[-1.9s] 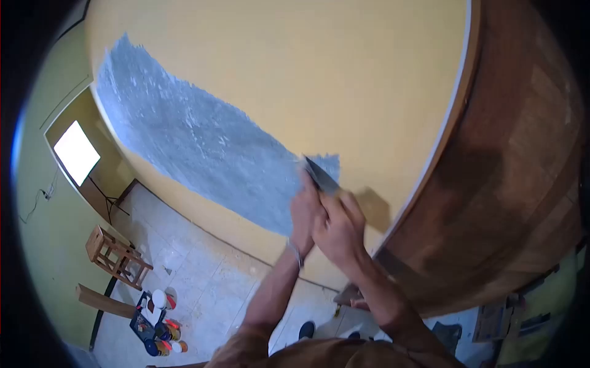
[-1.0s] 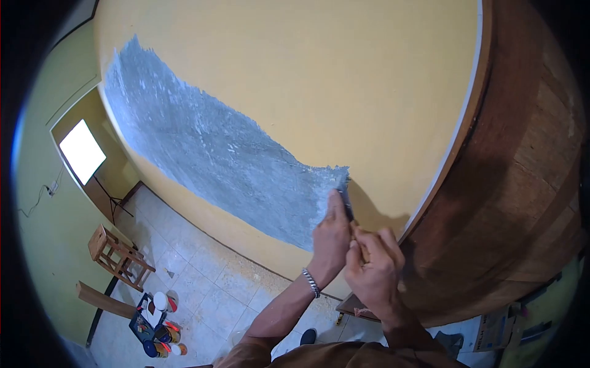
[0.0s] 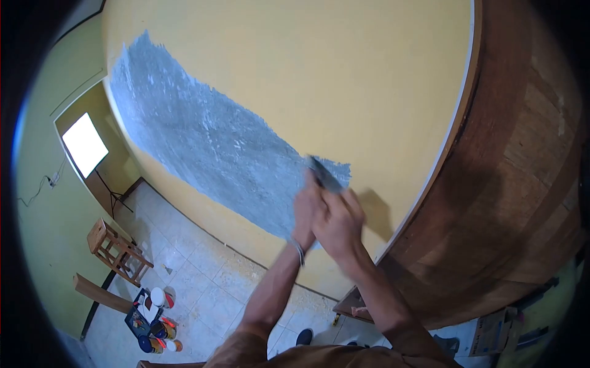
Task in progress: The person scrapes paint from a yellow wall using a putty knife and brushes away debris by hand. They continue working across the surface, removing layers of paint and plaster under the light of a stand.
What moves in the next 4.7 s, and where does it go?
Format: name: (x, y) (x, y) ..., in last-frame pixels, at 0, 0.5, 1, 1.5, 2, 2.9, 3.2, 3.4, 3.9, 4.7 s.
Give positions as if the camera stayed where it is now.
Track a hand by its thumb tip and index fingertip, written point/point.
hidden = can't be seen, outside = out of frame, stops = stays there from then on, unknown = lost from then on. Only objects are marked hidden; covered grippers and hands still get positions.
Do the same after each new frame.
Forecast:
putty knife with wooden handle: (320, 182) (297, 181) (316, 191) (282, 163) (306, 184) (356, 218) (339, 182) (351, 202) (333, 204) (313, 190)
left hand: (326, 190)/(312, 179) (310, 190)/(293, 169) (315, 196)/(301, 169) (289, 172)/(274, 150) (307, 189)/(293, 159) (353, 220)/(334, 189) (347, 195)/(328, 178) (346, 203)/(329, 180) (336, 208)/(321, 183) (316, 195)/(296, 174)
right hand: (323, 202)/(320, 197) (305, 202)/(301, 190) (318, 212)/(318, 199) (284, 180)/(284, 174) (301, 202)/(303, 195) (368, 250)/(371, 237) (350, 202)/(349, 194) (355, 219)/(355, 210) (343, 225)/(345, 211) (322, 211)/(320, 198)

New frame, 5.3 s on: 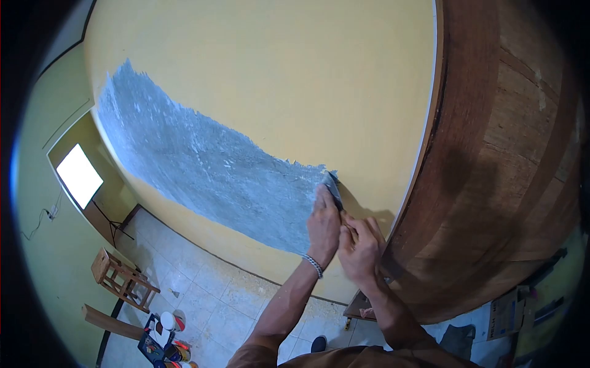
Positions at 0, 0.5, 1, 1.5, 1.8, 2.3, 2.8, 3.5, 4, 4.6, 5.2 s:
putty knife with wooden handle: (339, 206) (334, 210) (314, 212) (341, 217) (350, 221) (337, 196) (343, 201) (342, 193) (333, 192) (346, 235) (349, 230)
left hand: (333, 209)/(318, 184) (329, 213)/(312, 191) (314, 216)/(300, 195) (336, 224)/(322, 198) (346, 227)/(330, 200) (334, 203)/(315, 182) (335, 205)/(318, 181) (337, 197)/(321, 176) (333, 201)/(314, 179) (340, 234)/(331, 209) (347, 237)/(337, 209)
right hand: (346, 228)/(347, 214) (339, 230)/(338, 217) (319, 230)/(317, 218) (351, 239)/(352, 227) (357, 243)/(356, 232) (348, 218)/(349, 208) (351, 224)/(349, 213) (350, 218)/(349, 207) (347, 216)/(343, 204) (352, 254)/(354, 246) (357, 254)/(358, 245)

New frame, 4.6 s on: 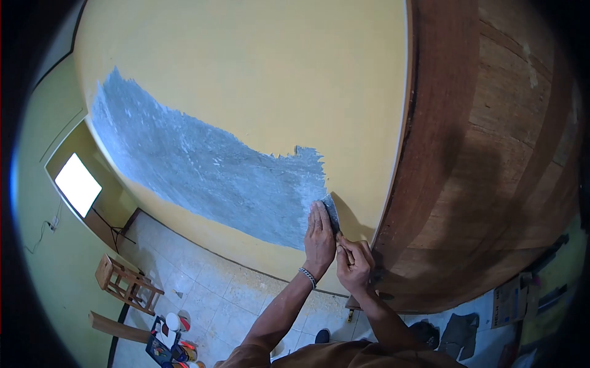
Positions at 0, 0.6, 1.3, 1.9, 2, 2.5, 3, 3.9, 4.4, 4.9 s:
putty knife with wooden handle: (336, 227) (337, 222) (338, 221) (336, 211) (334, 213) (331, 212) (331, 213) (327, 198) (320, 221) (319, 170)
left hand: (330, 226)/(319, 202) (337, 229)/(324, 202) (335, 225)/(324, 198) (333, 216)/(320, 188) (332, 222)/(319, 194) (327, 212)/(317, 184) (323, 212)/(316, 181) (318, 198)/(311, 167) (320, 229)/(306, 200) (324, 179)/(304, 158)
right hand: (341, 247)/(343, 239) (346, 247)/(346, 237) (346, 243)/(346, 234) (343, 235)/(345, 225) (342, 240)/(344, 231) (337, 232)/(339, 225) (335, 232)/(338, 230) (333, 221)/(336, 216) (332, 244)/(332, 239) (330, 189)/(329, 187)

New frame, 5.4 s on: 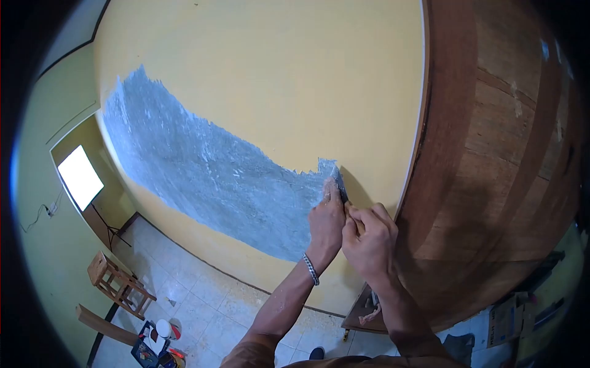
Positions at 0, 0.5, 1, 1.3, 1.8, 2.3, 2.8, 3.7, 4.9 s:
putty knife with wooden handle: (344, 197) (318, 189) (335, 191) (329, 191) (310, 195) (298, 194) (310, 200) (276, 179) (299, 223)
left hand: (339, 199)/(324, 176) (326, 194)/(313, 188) (333, 196)/(319, 173) (331, 197)/(316, 176) (314, 205)/(299, 188) (301, 196)/(288, 184) (314, 207)/(297, 185) (280, 186)/(263, 169) (300, 230)/(291, 203)
right hand: (344, 210)/(343, 206) (327, 205)/(327, 205) (339, 210)/(339, 207) (334, 207)/(334, 201) (317, 214)/(319, 214) (301, 209)/(300, 207) (313, 219)/(313, 214) (282, 192)/(282, 186) (301, 250)/(305, 228)

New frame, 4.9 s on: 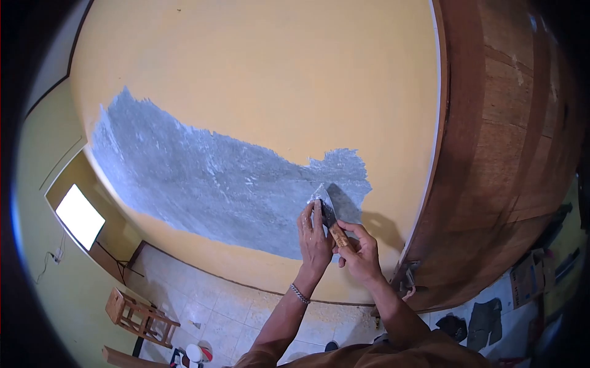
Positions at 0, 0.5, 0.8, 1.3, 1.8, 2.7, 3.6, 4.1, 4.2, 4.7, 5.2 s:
putty knife with wooden handle: (331, 220) (321, 195) (315, 194) (317, 189) (324, 198) (320, 190) (306, 186) (307, 185) (301, 178) (315, 183) (335, 184)
left hand: (330, 227)/(318, 201) (321, 200)/(307, 177) (317, 199)/(306, 173) (318, 192)/(302, 169) (321, 199)/(310, 174) (317, 186)/(302, 161) (309, 190)/(296, 165) (305, 189)/(291, 162) (303, 181)/(288, 156) (314, 187)/(299, 160) (338, 189)/(318, 164)
right hand: (339, 247)/(338, 224) (332, 214)/(330, 201) (325, 212)/(322, 199) (326, 207)/(323, 192) (331, 216)/(328, 204) (328, 207)/(325, 192) (315, 203)/(312, 192) (310, 199)/(307, 187) (312, 197)/(309, 185) (329, 202)/(325, 189) (349, 200)/(350, 194)

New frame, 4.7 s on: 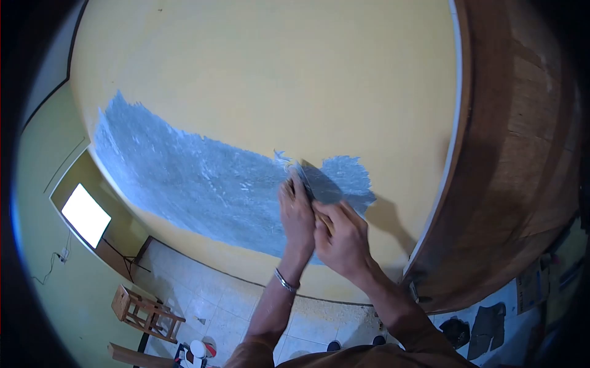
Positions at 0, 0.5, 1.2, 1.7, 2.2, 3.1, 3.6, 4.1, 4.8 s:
putty knife with wooden handle: (310, 197) (333, 197) (342, 205) (331, 193) (323, 189) (306, 185) (311, 197) (289, 180) (345, 196)
left hand: (310, 198)/(293, 169) (337, 201)/(315, 173) (339, 211)/(321, 180) (333, 197)/(311, 168) (327, 195)/(306, 166) (312, 186)/(298, 174) (307, 197)/(296, 181) (293, 186)/(276, 162) (344, 197)/(322, 172)
right hand: (323, 221)/(320, 206) (347, 218)/(348, 211) (352, 230)/(353, 220) (348, 214)/(348, 205) (336, 209)/(335, 201) (323, 207)/(321, 201) (322, 223)/(319, 215) (301, 206)/(297, 191) (358, 215)/(358, 207)

